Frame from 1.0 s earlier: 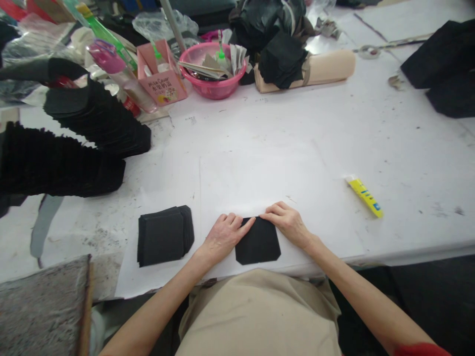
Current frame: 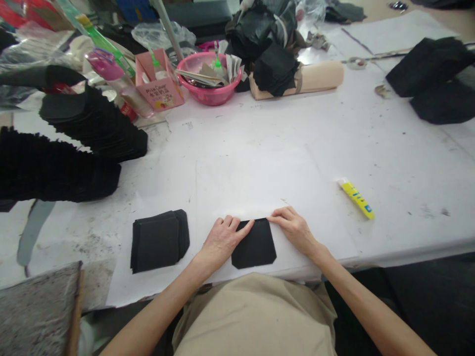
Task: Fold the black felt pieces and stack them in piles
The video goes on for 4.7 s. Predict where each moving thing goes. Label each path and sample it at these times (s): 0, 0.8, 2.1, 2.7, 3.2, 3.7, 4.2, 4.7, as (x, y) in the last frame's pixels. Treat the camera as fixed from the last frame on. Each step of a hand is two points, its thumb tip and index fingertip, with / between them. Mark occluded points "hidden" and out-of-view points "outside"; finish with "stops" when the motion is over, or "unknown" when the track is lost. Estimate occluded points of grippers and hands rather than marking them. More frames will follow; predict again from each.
single black felt piece: (254, 244) (252, 244) (246, 241) (160, 238) (170, 229) hidden hidden hidden
small stack of black felt pieces: (160, 240) (160, 240) (160, 240) (160, 240) (175, 231) (176, 233) (163, 223) (168, 225)
left hand: (236, 232)/(251, 222) (225, 238)/(233, 228) (231, 241)/(228, 233) (135, 243)/(140, 239) (156, 232)/(141, 233) (161, 233)/(153, 229) (136, 236)/(131, 226) (165, 241)/(154, 227)
right hand: (277, 221)/(266, 218) (277, 223)/(265, 219) (252, 221)/(246, 217) (223, 214)/(223, 209) (190, 222)/(194, 206) (179, 226)/(187, 206) (166, 225)/(179, 194) (168, 234)/(169, 217)

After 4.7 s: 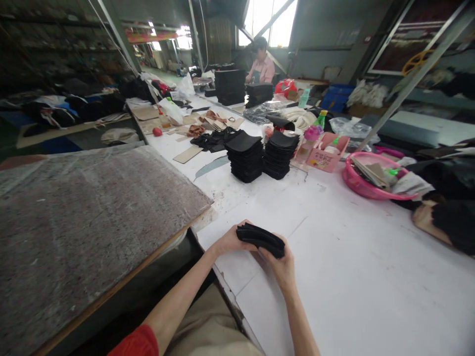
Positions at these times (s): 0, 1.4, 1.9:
small stack of black felt pieces: (260, 239) (275, 191) (270, 192)
left hand: (257, 250)/(257, 233) (248, 224)/(249, 226) (247, 225)/(249, 226)
right hand: (262, 248)/(269, 237) (273, 190)/(277, 191) (270, 191)/(275, 191)

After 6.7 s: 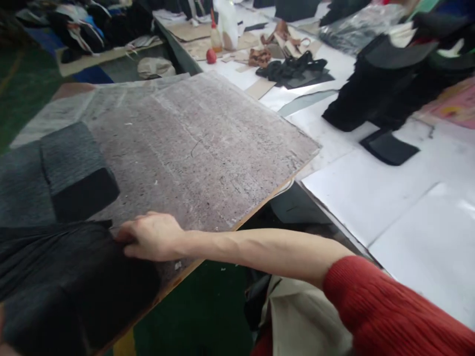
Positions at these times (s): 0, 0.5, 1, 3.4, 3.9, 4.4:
fanned row of black felt pieces: (74, 287) (154, 248) outside hidden hidden hidden
fanned row of black felt pieces: (22, 193) (22, 193) (22, 193) (22, 193) (22, 193) (163, 264)
large gray-topped wooden board: (182, 163) (182, 163) (182, 163) (213, 170) (218, 168) (361, 132)
right hand: (124, 251)/(123, 243) (160, 261)/(168, 235) outside unknown

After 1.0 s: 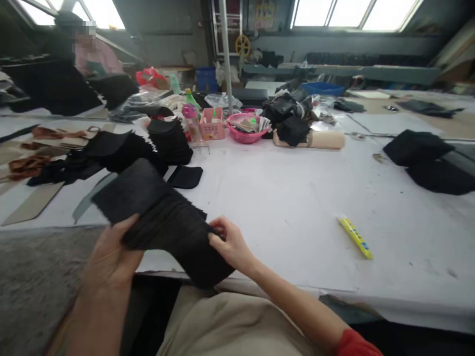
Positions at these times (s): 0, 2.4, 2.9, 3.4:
large gray-topped wooden board: (37, 287) outside outside (72, 228)

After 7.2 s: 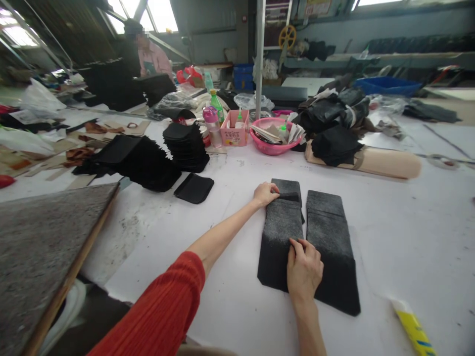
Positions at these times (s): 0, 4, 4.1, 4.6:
right hand: (295, 246)/(291, 241) (106, 299)/(118, 299) unknown

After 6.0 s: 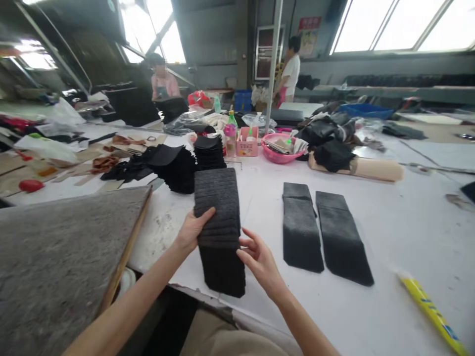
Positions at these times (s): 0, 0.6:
fanned row of black felt pieces: (220, 229) (267, 211)
left hand: (215, 209)/(214, 205) (271, 189)/(266, 194)
right hand: (239, 252)/(242, 230) (281, 220)/(286, 206)

